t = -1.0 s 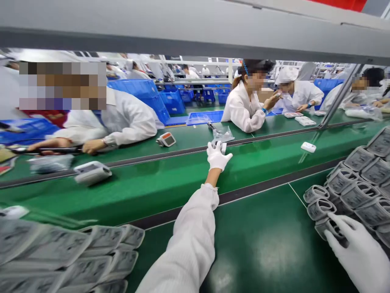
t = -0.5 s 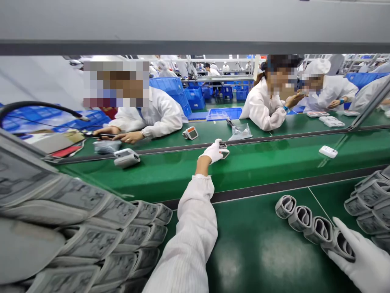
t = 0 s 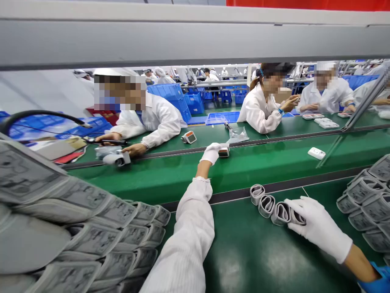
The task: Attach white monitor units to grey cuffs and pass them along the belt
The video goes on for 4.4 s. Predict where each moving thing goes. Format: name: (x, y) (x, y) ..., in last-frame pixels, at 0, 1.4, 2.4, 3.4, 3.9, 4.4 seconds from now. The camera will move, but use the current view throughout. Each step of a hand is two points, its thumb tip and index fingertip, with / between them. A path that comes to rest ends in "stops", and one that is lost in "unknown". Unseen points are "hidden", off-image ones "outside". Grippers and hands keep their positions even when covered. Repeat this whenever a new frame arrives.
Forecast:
white monitor with grey cuff attached: (223, 151) (161, 153) stops
rolled grey cuff: (257, 194) hidden (227, 213) (206, 209) stops
rolled grey cuff: (267, 206) (242, 238) (219, 223) (221, 230) (222, 227) (223, 224)
rolled grey cuff: (281, 214) (266, 221) (247, 201) (250, 217) stops
rolled grey cuff: hidden (270, 235) (257, 251) stops
rolled grey cuff: (297, 215) (284, 197) stops
white monitor unit: (316, 153) (316, 153) (316, 153) (273, 160) (219, 189) (186, 180)
left hand: (230, 144)/(226, 139) (243, 242)/(248, 231) (230, 223)/(224, 203) (187, 241)/(186, 223) (232, 181)/(230, 172) (195, 141)/(201, 146)
right hand: (291, 221)/(282, 204) (267, 209)/(262, 212) (243, 202)/(235, 192) (266, 156)/(269, 154) (230, 192)/(230, 166) (223, 231)/(214, 201)

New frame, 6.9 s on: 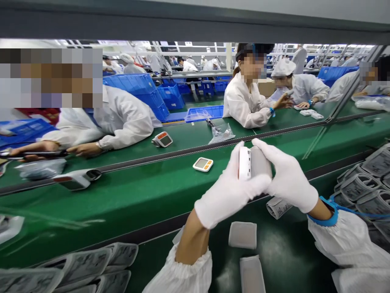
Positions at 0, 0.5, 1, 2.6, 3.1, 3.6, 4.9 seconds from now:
rolled grey cuff: (260, 167) (265, 160) (254, 171) hidden (245, 149) stops
rolled grey cuff: (243, 235) (243, 235) (243, 235) (243, 235) (246, 250) (236, 214) (235, 208)
white monitor unit: (245, 164) (259, 152) (255, 146) hidden (242, 143) stops
left hand: (266, 171)/(253, 149) (246, 170)/(239, 140) unknown
right hand: (251, 179)/(249, 140) (250, 178)/(247, 156) (254, 159)/(244, 146) unknown

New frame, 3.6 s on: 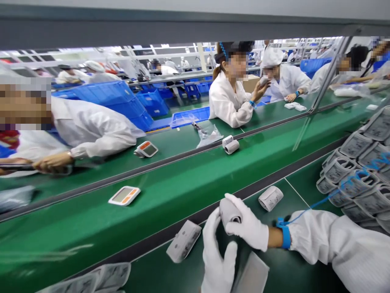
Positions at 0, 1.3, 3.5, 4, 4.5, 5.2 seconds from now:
left hand: (227, 238)/(215, 216) (228, 209)/(219, 198) (229, 210)/(220, 199) (232, 210)/(221, 199) (225, 211)/(220, 199) (229, 217)/(222, 197)
right hand: (223, 228)/(225, 194) (231, 208)/(230, 191) unknown

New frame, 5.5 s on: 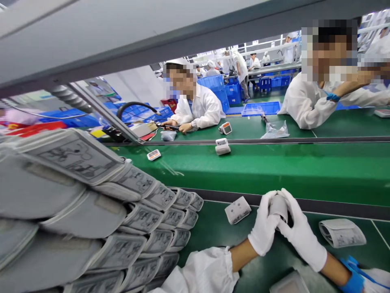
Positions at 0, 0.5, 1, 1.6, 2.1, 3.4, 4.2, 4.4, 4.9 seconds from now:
rolled grey cuff: (280, 208) (280, 210) (278, 208) (277, 207) (278, 208) (277, 207) (277, 206) (276, 200) (278, 197)
left hand: (277, 217)/(276, 194) (280, 215)/(279, 194) (277, 212)/(274, 194) (278, 207)/(272, 192) (279, 210)/(273, 193) (280, 211)/(273, 193) (278, 205)/(273, 193) (278, 202)/(272, 187) (277, 193)/(274, 185)
right hand: (275, 214)/(282, 192) (275, 217)/(281, 193) (278, 215)/(276, 192) (280, 216)/(278, 191) (284, 218)/(275, 192) (282, 216)/(275, 191) (279, 217)/(274, 190) (277, 209)/(276, 186) (280, 195)/(277, 183)

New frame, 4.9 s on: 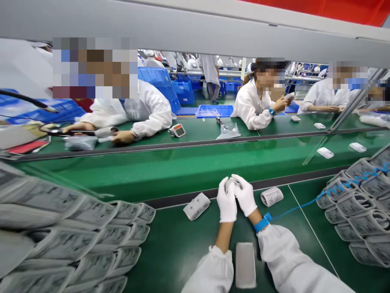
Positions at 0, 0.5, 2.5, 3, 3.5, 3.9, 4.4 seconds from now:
rolled grey cuff: (232, 186) (235, 195) (291, 222) (299, 211) (297, 180) (250, 149) (248, 148)
white monitor unit: (325, 152) (325, 152) (325, 152) (300, 153) (282, 147) (232, 134) (230, 124)
left hand: (231, 183)/(228, 178) (233, 196)/(230, 187) (302, 154)/(297, 150) (296, 156)/(291, 157) (267, 156)/(263, 152) (221, 141)/(227, 132) (224, 144)/(229, 127)
right hand: (233, 185)/(231, 176) (238, 197)/(234, 187) (294, 231)/(298, 207) (306, 213)/(304, 199) (305, 182)/(297, 167) (244, 158)/(252, 134) (245, 157)/(248, 130)

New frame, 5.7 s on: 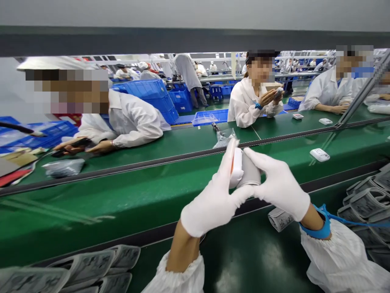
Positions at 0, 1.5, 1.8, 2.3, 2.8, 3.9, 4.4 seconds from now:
rolled grey cuff: (250, 171) (230, 186) (226, 188) (235, 184) (242, 189) (208, 165) (195, 168)
white monitor unit: (236, 167) (231, 160) (231, 162) (236, 161) (240, 165) (199, 158) (191, 160)
white monitor unit: (319, 155) (319, 155) (319, 155) (319, 155) (319, 155) (270, 168) hidden
left hand: (251, 189)/(233, 140) (232, 162)/(236, 157) (235, 166)/(241, 159) (241, 164)/(246, 157) (250, 172)/(251, 162) (207, 166)/(202, 162) (199, 156)/(197, 157)
right hand: (239, 186)/(241, 148) (243, 178)/(241, 144) (246, 175)/(238, 151) (249, 178)/(241, 149) (248, 184)/(241, 153) (261, 165)/(264, 156) unknown

